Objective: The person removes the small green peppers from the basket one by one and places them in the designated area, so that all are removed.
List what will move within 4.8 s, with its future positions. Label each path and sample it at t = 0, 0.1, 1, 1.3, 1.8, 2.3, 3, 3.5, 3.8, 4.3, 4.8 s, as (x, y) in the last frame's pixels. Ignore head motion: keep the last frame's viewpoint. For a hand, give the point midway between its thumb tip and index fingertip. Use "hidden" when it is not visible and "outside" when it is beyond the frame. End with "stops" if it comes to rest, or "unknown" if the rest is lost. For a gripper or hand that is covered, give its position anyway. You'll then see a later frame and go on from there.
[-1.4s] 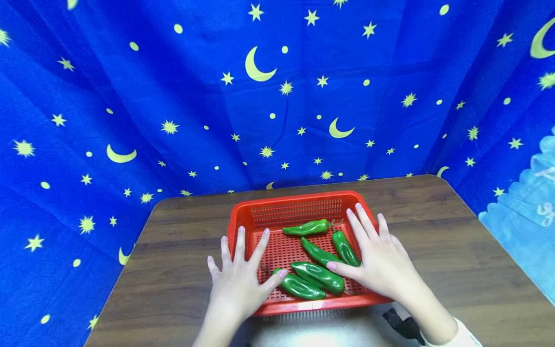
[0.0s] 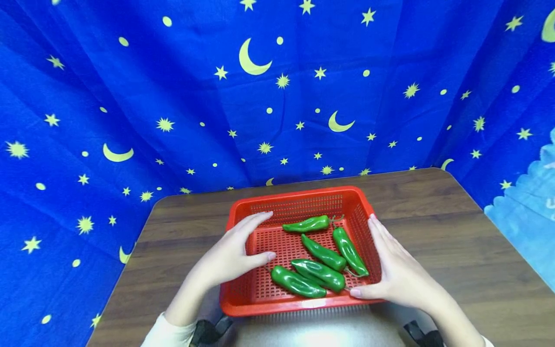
green pepper: (309, 225) (309, 225) (309, 225) (309, 225) (316, 221) (316, 224) (315, 223) (305, 210) (290, 201) (256, 192) (221, 200)
left hand: (272, 234) (274, 229) (314, 206) (318, 215) (323, 220) (323, 226) (321, 224) (310, 207) (297, 197) (265, 188) (232, 188)

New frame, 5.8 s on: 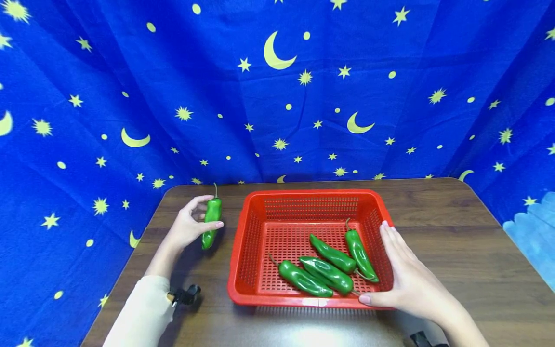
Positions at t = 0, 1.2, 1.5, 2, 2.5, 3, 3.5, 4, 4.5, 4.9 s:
green pepper: (211, 221) (217, 236) stops
left hand: (216, 210) (220, 224) (218, 227) (218, 220) (249, 201) (291, 201) (322, 200) (333, 225) (339, 247) (340, 256)

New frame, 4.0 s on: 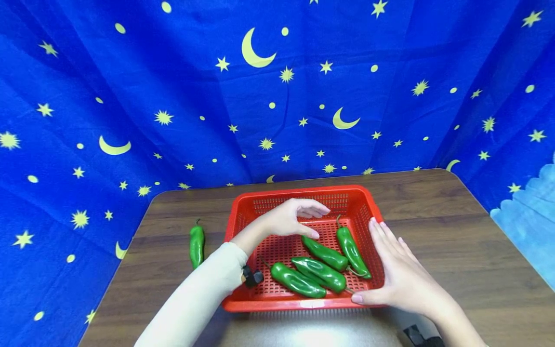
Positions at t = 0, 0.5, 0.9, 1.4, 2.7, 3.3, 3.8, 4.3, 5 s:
green pepper: (326, 254) (326, 254) (326, 254) (331, 256) (312, 253) (305, 246) (303, 222) (278, 208) (246, 205)
left hand: (322, 224) (330, 245) (332, 254) (333, 259) (311, 254) (310, 248) (309, 221) (282, 203) (251, 197)

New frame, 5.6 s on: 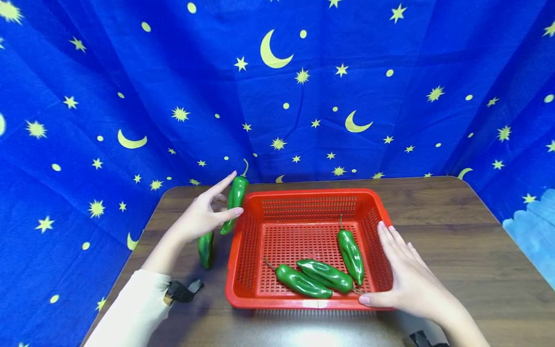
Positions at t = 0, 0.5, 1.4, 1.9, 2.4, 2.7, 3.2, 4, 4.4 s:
green pepper: (235, 201) (215, 211) (231, 230) stops
green pepper: (351, 255) (351, 255) (351, 255) (351, 255) (351, 255) (351, 255) (351, 255) (351, 255) (362, 252)
left hand: (238, 191) (219, 199) (238, 221) (235, 221) (238, 187) (291, 189) (345, 221) (359, 241) (360, 246)

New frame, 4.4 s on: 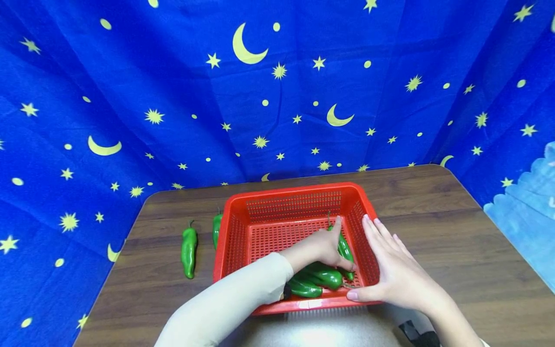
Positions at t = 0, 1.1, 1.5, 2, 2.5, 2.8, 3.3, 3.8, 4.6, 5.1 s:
green pepper: (344, 250) (329, 231) (301, 218) (251, 221) (188, 242) (160, 262) (172, 271) (175, 274) (168, 275) (168, 275)
left hand: (347, 242) (334, 221) (307, 204) (255, 205) (190, 228) (162, 247) (174, 259) (175, 261) (243, 217) (300, 233)

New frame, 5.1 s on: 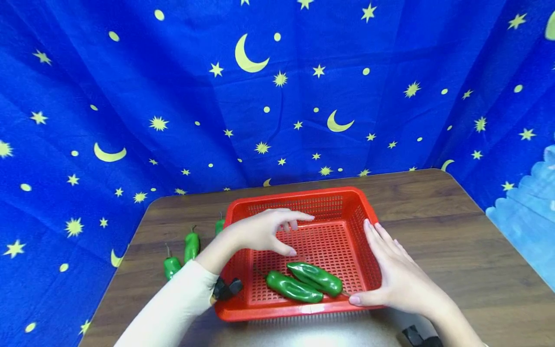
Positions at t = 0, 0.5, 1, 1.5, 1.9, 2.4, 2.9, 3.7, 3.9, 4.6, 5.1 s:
green pepper: (317, 279) (317, 279) (317, 279) (319, 281) (317, 278) (315, 252) (295, 219) (217, 209) (199, 213) (209, 235) (208, 236)
left hand: (302, 236) (310, 257) (311, 270) (317, 279) (316, 278) (316, 250) (299, 214) (218, 202) (200, 207) (209, 229) (210, 233)

